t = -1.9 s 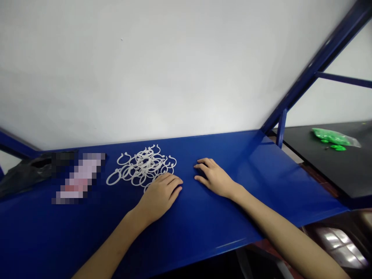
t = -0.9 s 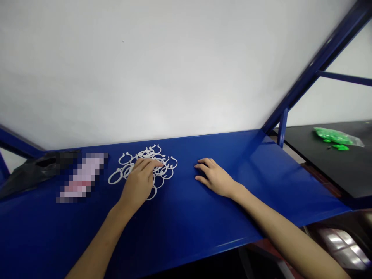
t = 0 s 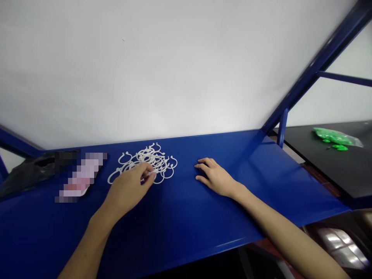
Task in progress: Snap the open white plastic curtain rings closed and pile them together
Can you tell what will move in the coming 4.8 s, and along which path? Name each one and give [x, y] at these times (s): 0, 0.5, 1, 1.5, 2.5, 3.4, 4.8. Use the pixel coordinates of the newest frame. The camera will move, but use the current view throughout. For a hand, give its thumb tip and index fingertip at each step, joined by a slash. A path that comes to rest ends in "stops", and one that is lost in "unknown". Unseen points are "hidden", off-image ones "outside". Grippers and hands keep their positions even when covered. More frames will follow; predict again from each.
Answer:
white plastic curtain ring: hidden [149, 165] [183, 184] [189, 185] [182, 179] [187, 186] [216, 164]
white plastic curtain ring: [168, 188] [168, 188] [168, 188] [168, 188] [168, 188] [168, 188] [188, 190]
left hand: [153, 173]/[151, 175] [154, 163]/[151, 165] [181, 176]/[177, 183] [190, 192]/[190, 180] [185, 184]/[183, 172] [185, 183]/[187, 186] [184, 187]/[187, 188]
right hand: [196, 177]/[194, 167] [196, 177]/[193, 169] [190, 189]/[186, 178] [193, 178]/[197, 185] [188, 181]/[190, 179] [191, 185]/[190, 189] [192, 188]/[189, 192]

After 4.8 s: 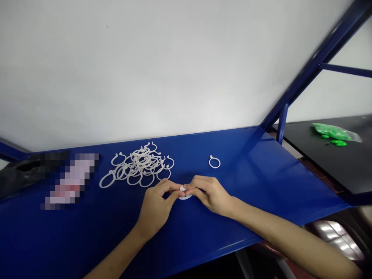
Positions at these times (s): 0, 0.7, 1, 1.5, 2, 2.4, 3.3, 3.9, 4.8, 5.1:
white plastic curtain ring: [185, 194] [214, 157] [212, 159] stops
white plastic curtain ring: [163, 174] [165, 174] [170, 177] [180, 181] [182, 191] [182, 193] [208, 155] [204, 156] stops
white plastic curtain ring: [168, 163] [168, 163] [168, 163] [168, 163] [168, 163] [168, 163] [177, 171] [186, 176] [182, 193] [198, 163]
left hand: [181, 189]/[184, 190] [168, 179]/[166, 180] [172, 183]/[173, 185] [185, 191]/[184, 195] [180, 182]/[182, 183] [180, 185]/[183, 189] [176, 180]/[179, 179] [185, 188]/[189, 187] [179, 186]/[186, 183] [174, 175]/[174, 164]
right hand: [189, 190]/[186, 195] [216, 153]/[212, 151] [214, 151]/[213, 148] [186, 184]/[186, 179] [187, 188]/[188, 191] [189, 193]/[184, 196] [212, 149]/[212, 146] [192, 179]/[189, 170] [191, 193]/[183, 195] [202, 157]/[200, 158]

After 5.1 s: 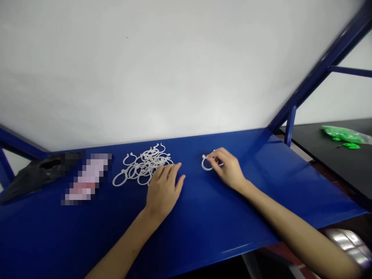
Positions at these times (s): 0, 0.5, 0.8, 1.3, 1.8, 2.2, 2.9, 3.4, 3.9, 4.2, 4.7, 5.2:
white plastic curtain ring: [208, 164] [216, 153] [212, 152] stops
white plastic curtain ring: hidden hidden [172, 165] [189, 181] [198, 175] [199, 171] [198, 178] [193, 181] [192, 185] [193, 189] [220, 153] [219, 153]
white plastic curtain ring: hidden hidden hidden [196, 181] [196, 181] [196, 181] [196, 181] [196, 181] [196, 181] [197, 181] [198, 181] [189, 174]
white plastic curtain ring: hidden hidden hidden [185, 176] [184, 178] [176, 176] [176, 172] stops
left hand: [183, 175]/[183, 165] [170, 171]/[173, 163] [165, 165]/[169, 157] [178, 172]/[181, 165] [180, 172]/[183, 168] [177, 172]/[179, 164] [191, 190]/[197, 171] [191, 178]/[188, 169] [189, 178]/[190, 177] [190, 183]/[192, 182] [192, 186]/[194, 186] [186, 181]/[189, 184]
right hand: [210, 159]/[208, 159] [221, 149]/[219, 150] [221, 145]/[220, 146] [195, 184]/[191, 179] [199, 179]/[193, 168] [203, 168]/[201, 166] [201, 170]/[209, 175] [197, 179]/[197, 180] [197, 182]/[198, 189] [198, 190]/[195, 194] [223, 151]/[222, 151] [222, 148]/[223, 150]

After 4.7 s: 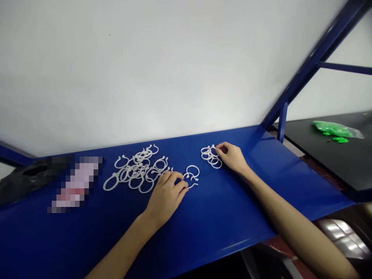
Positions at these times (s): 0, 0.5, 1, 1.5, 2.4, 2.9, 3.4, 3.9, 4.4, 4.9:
white plastic curtain ring: [191, 181] [180, 175] [183, 175] [187, 182] [212, 151] [212, 151] [212, 149] [212, 149] [212, 149] hidden
white plastic curtain ring: [167, 173] [167, 173] [167, 173] [167, 173] [166, 175] [168, 175] [182, 177] [186, 182] [188, 187] [216, 152]
left hand: [186, 186]/[188, 186] [179, 182]/[182, 184] [186, 185]/[188, 186] [184, 181]/[186, 183] [171, 177]/[170, 173] [173, 178]/[170, 181] [187, 184]/[184, 190] [182, 178]/[183, 178] [184, 184]/[184, 186] [165, 171]/[165, 170]
right hand: [218, 149]/[216, 149] [216, 147]/[217, 148] [189, 178]/[190, 180] [190, 185]/[190, 186] [218, 148]/[219, 151] [217, 148]/[218, 151] [189, 182]/[190, 180] [191, 183]/[189, 184] [192, 185]/[187, 183] [217, 149]/[216, 150]

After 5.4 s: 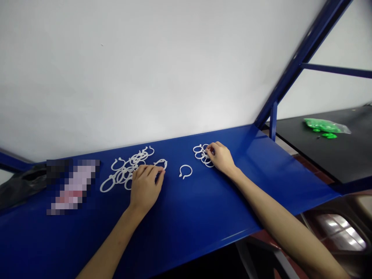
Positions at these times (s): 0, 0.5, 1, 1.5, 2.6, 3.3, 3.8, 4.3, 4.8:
white plastic curtain ring: [160, 167] [174, 174] [181, 175] [181, 187] [214, 153] [216, 159] stops
white plastic curtain ring: [186, 171] [186, 171] [186, 171] [186, 171] [186, 173] [181, 173] [186, 182] [182, 186] [198, 164]
left hand: [163, 171]/[163, 170] [179, 182]/[178, 184] [174, 178]/[173, 169] [178, 185]/[180, 189] [182, 183]/[185, 176] [175, 178]/[177, 174] [177, 178]/[179, 174] [177, 182]/[181, 186] [175, 178]/[175, 168]
right hand: [208, 149]/[207, 151] [181, 179]/[183, 178] [183, 173]/[185, 171] [185, 187]/[182, 192] [214, 149]/[214, 150] [211, 148]/[212, 149] [187, 176]/[187, 176] [185, 183]/[184, 187] [198, 159]/[196, 160]

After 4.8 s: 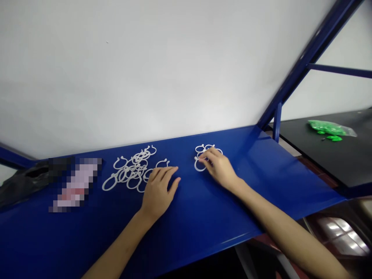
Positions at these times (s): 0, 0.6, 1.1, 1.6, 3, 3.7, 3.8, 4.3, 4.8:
white plastic curtain ring: [201, 164] [215, 152] hidden hidden hidden hidden hidden hidden hidden
white plastic curtain ring: [162, 166] [167, 169] [180, 179] [184, 178] [208, 152] hidden hidden hidden hidden
white plastic curtain ring: [149, 175] [149, 175] [149, 175] [149, 175] [160, 176] [181, 181] [181, 181] [181, 189] [182, 184]
left hand: [177, 178]/[178, 168] [167, 173]/[167, 174] [186, 187]/[185, 191] [180, 178]/[182, 175] [163, 177]/[166, 173] [175, 175]/[178, 172] [177, 177]/[179, 176] [175, 185]/[180, 188] [178, 182]/[179, 185]
right hand: [201, 159]/[199, 160] [218, 147]/[217, 149] [186, 181]/[186, 182] [189, 178]/[185, 179] [208, 149]/[206, 148] [185, 182]/[184, 177] [185, 182]/[183, 178] [189, 189]/[182, 194] [187, 181]/[185, 184]

